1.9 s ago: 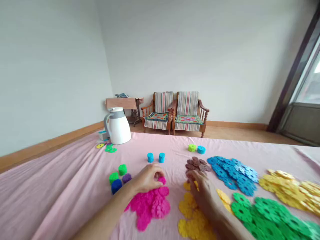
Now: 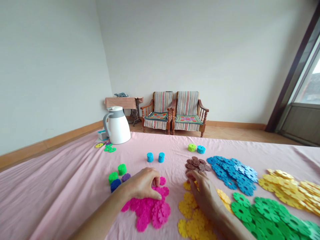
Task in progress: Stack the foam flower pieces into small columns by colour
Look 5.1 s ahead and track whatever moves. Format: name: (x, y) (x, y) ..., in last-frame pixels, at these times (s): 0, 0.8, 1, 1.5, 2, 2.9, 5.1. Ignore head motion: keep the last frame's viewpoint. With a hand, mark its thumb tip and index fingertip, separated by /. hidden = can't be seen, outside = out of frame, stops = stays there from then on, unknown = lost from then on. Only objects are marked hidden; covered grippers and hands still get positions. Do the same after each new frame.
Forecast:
pile of magenta foam flowers: (150, 209) (150, 209) (150, 209) (150, 209) (150, 209) (150, 209) (157, 205)
magenta foam flower piece: hidden hidden hidden hidden (165, 185) (162, 179) hidden
left hand: (161, 200)/(158, 189) (160, 183)/(160, 178) (161, 184)/(161, 179) (165, 197)/(163, 191) (164, 190)/(166, 185) (152, 165)/(157, 164) (161, 221)/(157, 186)
right hand: (191, 179)/(187, 180) (191, 179)/(187, 180) (191, 178)/(186, 180) (191, 179)/(187, 179) (191, 180)/(186, 179) (187, 183)/(181, 180) (162, 176)/(159, 179)

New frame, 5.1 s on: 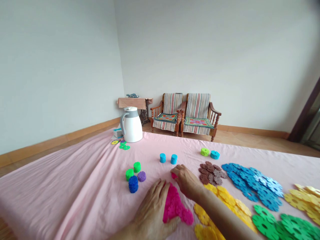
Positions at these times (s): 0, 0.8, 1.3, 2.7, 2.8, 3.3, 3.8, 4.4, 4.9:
pile of magenta foam flowers: (174, 204) (183, 202) (174, 203) stops
left hand: (177, 221)/(172, 186) (188, 209)/(180, 177) (179, 176)/(178, 170) (173, 175)/(176, 171) stops
right hand: (176, 177)/(173, 179) (194, 190)/(188, 187) (187, 184)/(178, 183) (179, 187)/(174, 184) (178, 185)/(174, 184) (181, 175)/(178, 178) (182, 170)/(181, 171) (181, 169)/(178, 171) (185, 191)/(178, 185)

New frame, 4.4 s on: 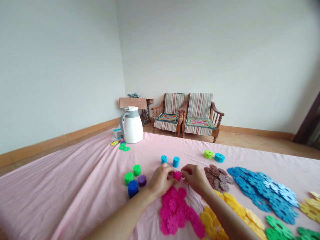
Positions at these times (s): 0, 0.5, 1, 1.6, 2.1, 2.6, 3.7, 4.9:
magenta foam flower piece: hidden hidden hidden hidden hidden hidden (183, 193) (178, 174)
left hand: (175, 180)/(177, 177) (176, 180)/(177, 174) (176, 180)/(178, 175) (176, 180)/(174, 173) (174, 180)/(174, 180) (167, 177)/(172, 178) (176, 179)/(178, 177) (178, 180)/(179, 171)
right hand: (184, 172)/(181, 175) (189, 198)/(181, 191) (181, 176)/(181, 171) (188, 175)/(183, 174) (188, 178)/(182, 179) (182, 187)/(178, 187) (181, 173)/(180, 176) (180, 173)/(182, 174)

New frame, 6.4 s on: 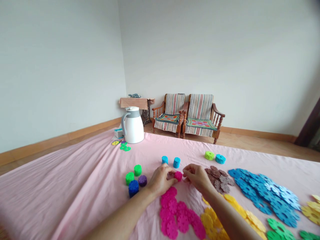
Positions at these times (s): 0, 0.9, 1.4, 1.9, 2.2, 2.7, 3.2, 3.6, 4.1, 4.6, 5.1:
left hand: (177, 180)/(177, 177) (173, 180)/(176, 180) (170, 178)/(175, 180) (170, 178)/(174, 180) (167, 177)/(173, 178) (168, 176)/(173, 177) (176, 179)/(177, 177) (176, 179)/(176, 178) (167, 177)/(173, 176) (171, 177)/(175, 178) (177, 179)/(175, 178)
right hand: (185, 171)/(183, 173) (187, 178)/(182, 181) (188, 177)/(185, 181) (188, 178)/(184, 181) (182, 201)/(176, 197) (183, 199)/(182, 196) (181, 171)/(184, 175) (183, 172)/(185, 175) (183, 211)/(179, 198) (183, 171)/(185, 179) (181, 172)/(184, 180)

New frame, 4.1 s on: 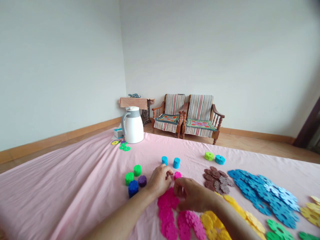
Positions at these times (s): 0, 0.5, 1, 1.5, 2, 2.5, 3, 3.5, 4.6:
left hand: (167, 177)/(173, 176) (171, 178)/(174, 178) (177, 180)/(175, 178) (177, 178)/(178, 172) (175, 178)/(176, 172) (176, 200)/(173, 188) (167, 197)/(170, 192) (169, 199)/(170, 191) (178, 176)/(180, 173)
right hand: (182, 211)/(179, 199) (183, 171)/(185, 179) (181, 173)/(184, 181) (188, 179)/(181, 178) (190, 177)/(183, 177) (205, 195)/(197, 194) (207, 195)/(199, 197) (206, 196)/(199, 200) (206, 196)/(200, 200)

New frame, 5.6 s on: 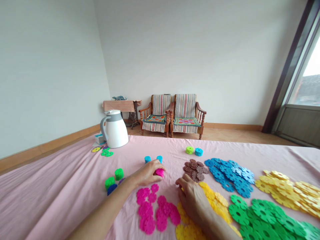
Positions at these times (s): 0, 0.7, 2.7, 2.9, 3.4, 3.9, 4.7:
magenta foam flower piece: hidden hidden hidden hidden hidden (163, 206) (160, 169)
left hand: (162, 179)/(167, 174) (162, 177)/(164, 170) (160, 173)/(162, 173) (160, 172)/(160, 175) (164, 214)/(170, 202) (166, 216)/(168, 210) (160, 172)/(161, 168)

